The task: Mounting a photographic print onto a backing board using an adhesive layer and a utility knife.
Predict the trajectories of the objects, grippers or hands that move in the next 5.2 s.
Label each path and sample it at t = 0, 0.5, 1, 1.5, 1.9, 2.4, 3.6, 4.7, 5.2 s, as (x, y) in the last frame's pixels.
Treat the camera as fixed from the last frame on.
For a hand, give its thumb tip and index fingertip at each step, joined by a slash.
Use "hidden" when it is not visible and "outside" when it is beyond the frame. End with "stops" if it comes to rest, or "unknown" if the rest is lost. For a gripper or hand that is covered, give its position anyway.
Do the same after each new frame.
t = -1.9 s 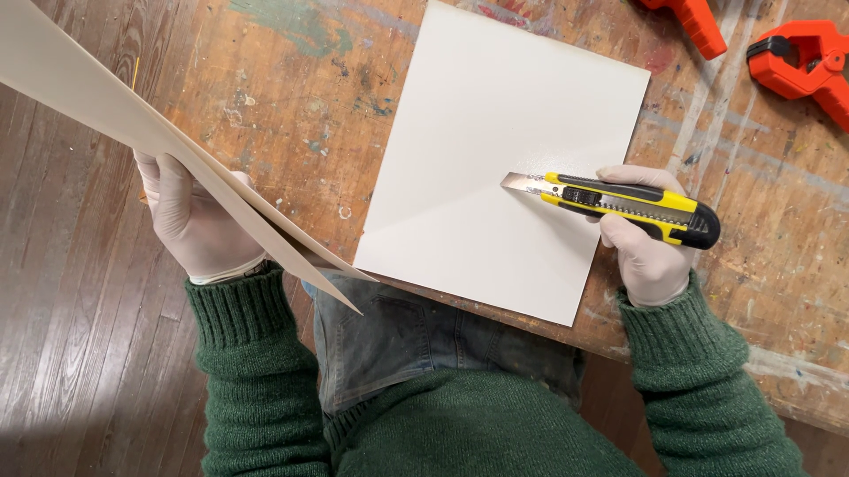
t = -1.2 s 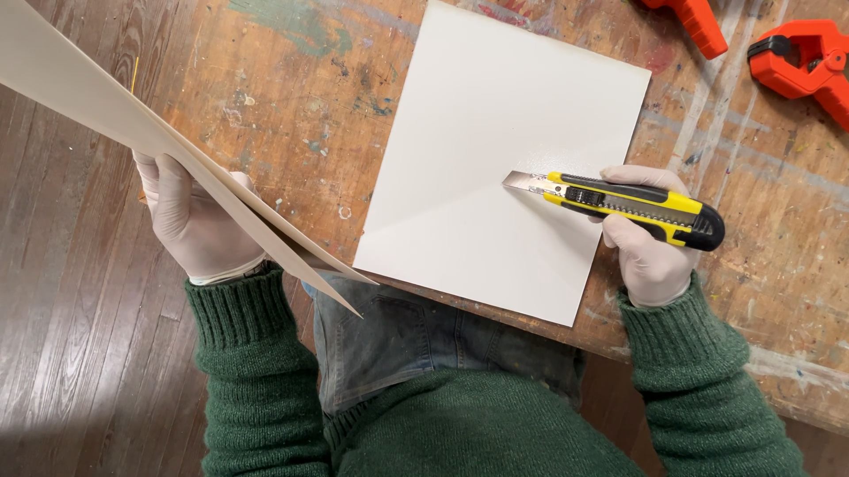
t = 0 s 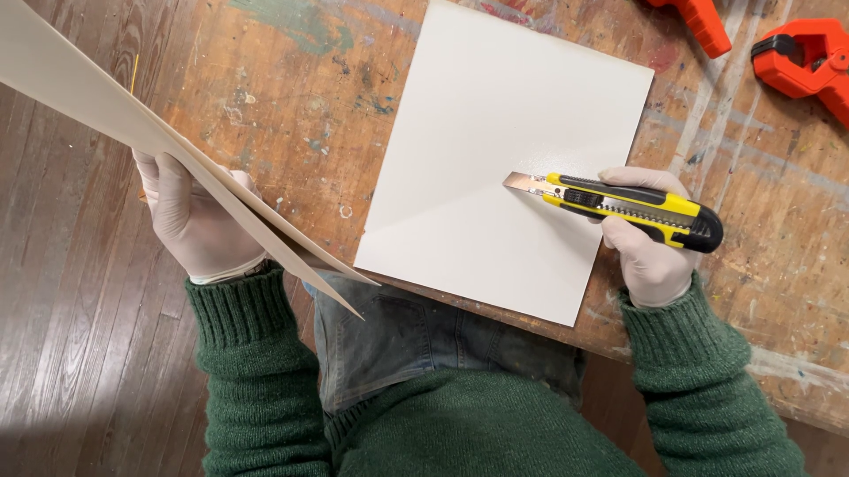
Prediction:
yellow and black utility knife: (620, 208) (618, 208) (638, 159) (623, 158) stops
right hand: (611, 220)/(615, 176) (610, 219)/(616, 176) (633, 176)/(644, 137) (613, 176)/(628, 131) (611, 177)/(625, 133) stops

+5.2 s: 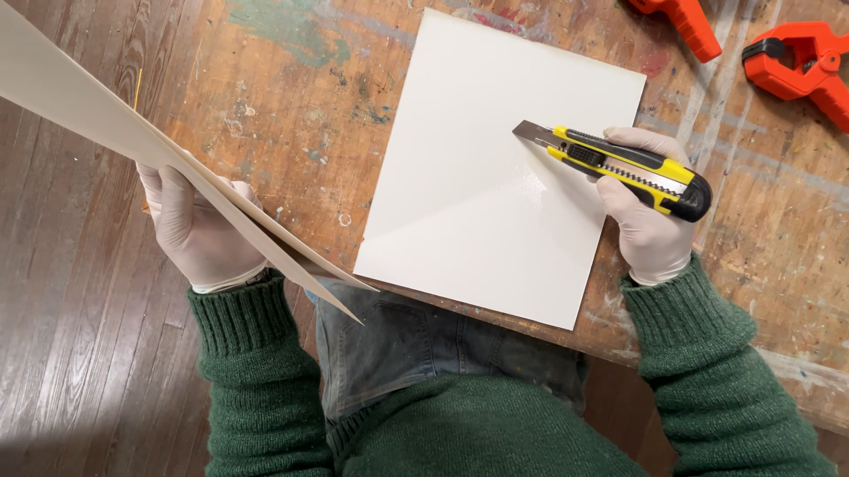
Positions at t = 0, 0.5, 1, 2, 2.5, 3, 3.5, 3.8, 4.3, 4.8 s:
yellow and black utility knife: (616, 167) (649, 156) (795, 179) (811, 343) (847, 365) outside (837, 372) (843, 360) (824, 314) (834, 336)
photographic print with beige adhesive sheet: (153, 147) (153, 146) (160, 131) (128, 160) (121, 107) (60, 227) (28, 326) (9, 316) (21, 172) (407, 92)
left hand: (168, 165)/(162, 151) (170, 166)/(162, 153) (179, 170)/(176, 147) (132, 158)/(100, 116) (137, 171)/(106, 119) (104, 291)/(83, 250) (24, 388)/outside (14, 356)/(1, 309) (75, 212)/(76, 198) (287, 143)/(293, 113)
right hand: (604, 181)/(618, 139) (640, 178)/(661, 137) (822, 204)/(818, 170) (766, 340)/(805, 318) (768, 338)/(831, 321) (753, 327)/(825, 325) (750, 315)/(788, 306) (765, 313)/(805, 302) (779, 324)/(801, 299) (809, 332)/(814, 318)

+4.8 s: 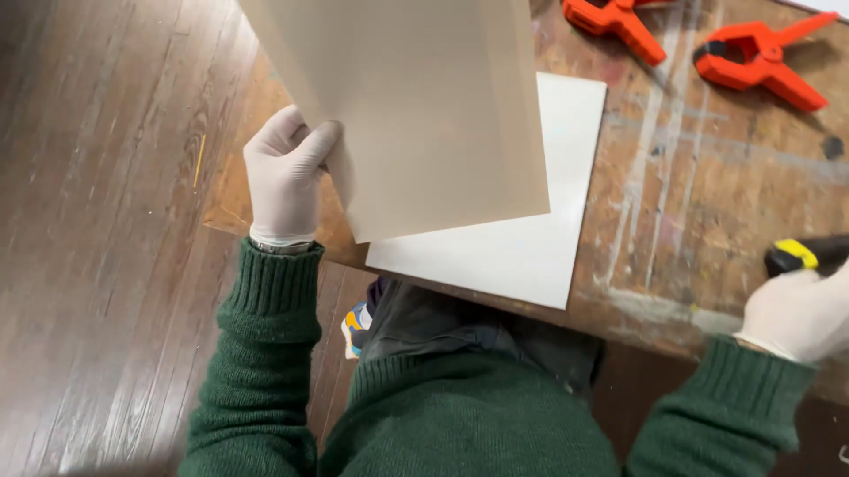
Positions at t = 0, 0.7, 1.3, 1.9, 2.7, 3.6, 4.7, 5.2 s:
yellow and black utility knife: (825, 252) (768, 270) (768, 270) (768, 270) (768, 270) (768, 270) (768, 270) hidden
photographic print with beige adhesive sheet: (414, 80) (493, 75) (518, 97) (524, 131) (538, 164) (527, 166) stops
left hand: (328, 123)/(332, 105) (392, 104)/(400, 81) (413, 120)/(419, 99) (429, 123)/(426, 99) (454, 158)/(465, 139) stops
right hand: (810, 264)/(810, 250) (578, 133)/(575, 109) (603, 144)/(607, 125) (597, 171)/(617, 154) (602, 205)/(613, 189) (588, 206)/(598, 189) (594, 197)/(607, 180) (592, 197)/(602, 183)

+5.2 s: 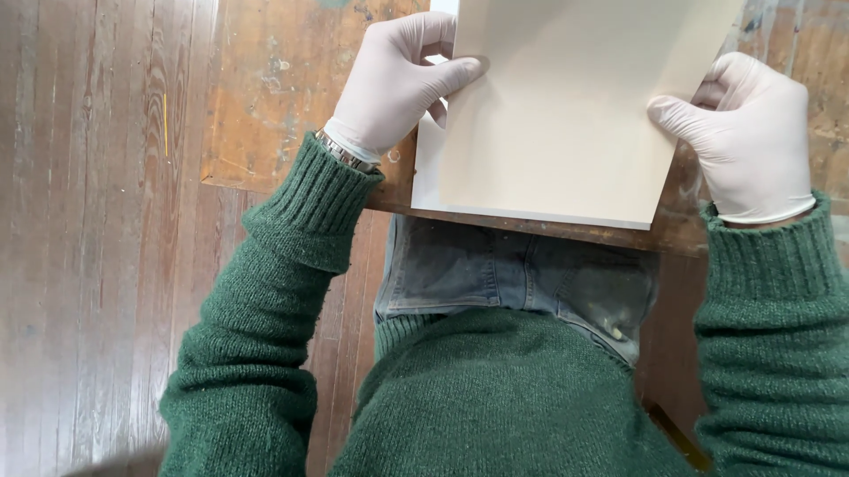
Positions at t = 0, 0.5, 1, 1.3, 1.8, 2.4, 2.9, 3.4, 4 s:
photographic print with beige adhesive sheet: (578, 73) (579, 79) (578, 106) (576, 105) (576, 104) (579, 106) (578, 105) (575, 108) (543, 114)
left hand: (475, 62)/(484, 41) (475, 67)/(485, 44) (469, 79)/(462, 75) (468, 82)/(457, 78) (465, 81)/(461, 79) (466, 82)/(461, 84) (468, 83)/(463, 85) (466, 87)/(463, 85) (451, 94)/(449, 74)
right hand: (658, 99)/(670, 80) (660, 105)/(673, 82) (660, 123)/(675, 85) (656, 124)/(666, 88) (659, 124)/(672, 86) (662, 125)/(672, 92) (666, 123)/(671, 90) (658, 128)/(667, 91) (636, 131)/(650, 92)

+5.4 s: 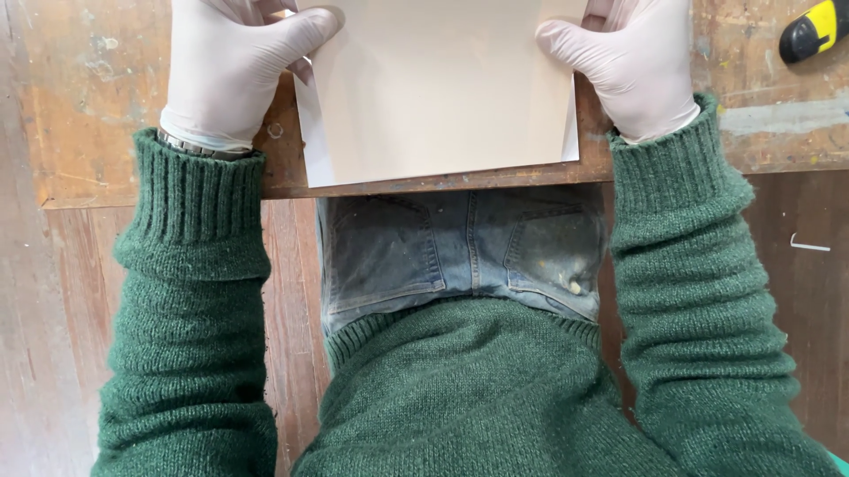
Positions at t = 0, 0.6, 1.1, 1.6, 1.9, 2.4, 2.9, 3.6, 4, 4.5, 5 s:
photographic print with beige adhesive sheet: (440, 27) (449, 21) (456, 14) (457, 13) (459, 12) (459, 16) (458, 16) (439, 24) (441, 32) stops
left hand: (325, 16)/(312, 6) (327, 15)/(324, 7) (330, 11)/(326, 19) (331, 13)/(328, 18) (330, 10)/(327, 15) (334, 15)/(329, 23) (334, 19)/(325, 19) (324, 25)/(318, 16) (327, 30)/(315, 22) (325, 32)/(317, 14) (327, 32)/(319, 13)
right hand: (547, 28)/outside (542, 25)/outside (543, 21)/outside (549, 18)/outside (560, 25)/outside (549, 25)/outside (552, 21)/outside (613, 67)/(592, 37) (537, 191)/(520, 160) (533, 192)/(519, 163) (501, 205)/(493, 158)

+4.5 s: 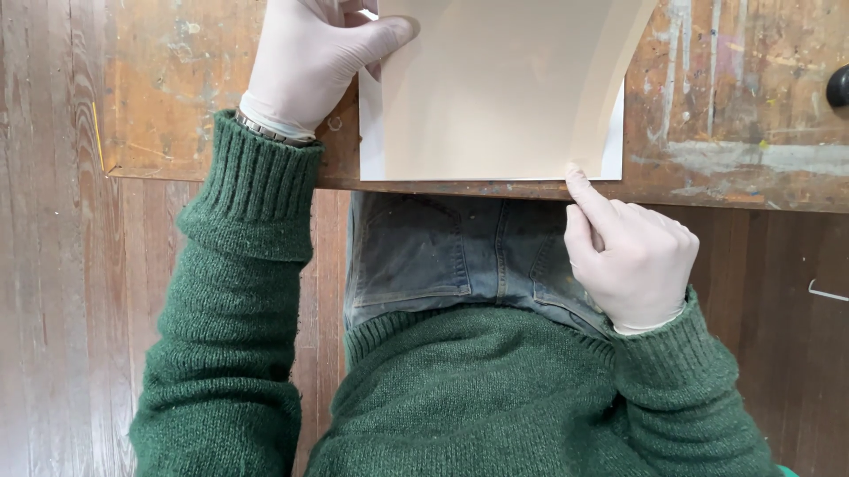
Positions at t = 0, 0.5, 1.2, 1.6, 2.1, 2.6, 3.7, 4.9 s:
photographic print with beige adhesive sheet: (511, 37) (514, 39) (512, 42) (511, 42) (511, 41) (509, 40) (500, 47) outside
left hand: (400, 26)/(394, 9) (402, 26)/(395, 7) (402, 29)/(393, 22) (402, 29)/(391, 26) (401, 34)/(387, 27) (401, 33)/(387, 29) (399, 35)/(392, 20) (413, 30)/outside
right hand: (582, 202)/(571, 172) (550, 212)/(550, 164) (503, 234)/(538, 264) (477, 242)/(509, 266) (438, 249)/(473, 263) (418, 248)/(457, 262) (400, 252)/(441, 258) outside

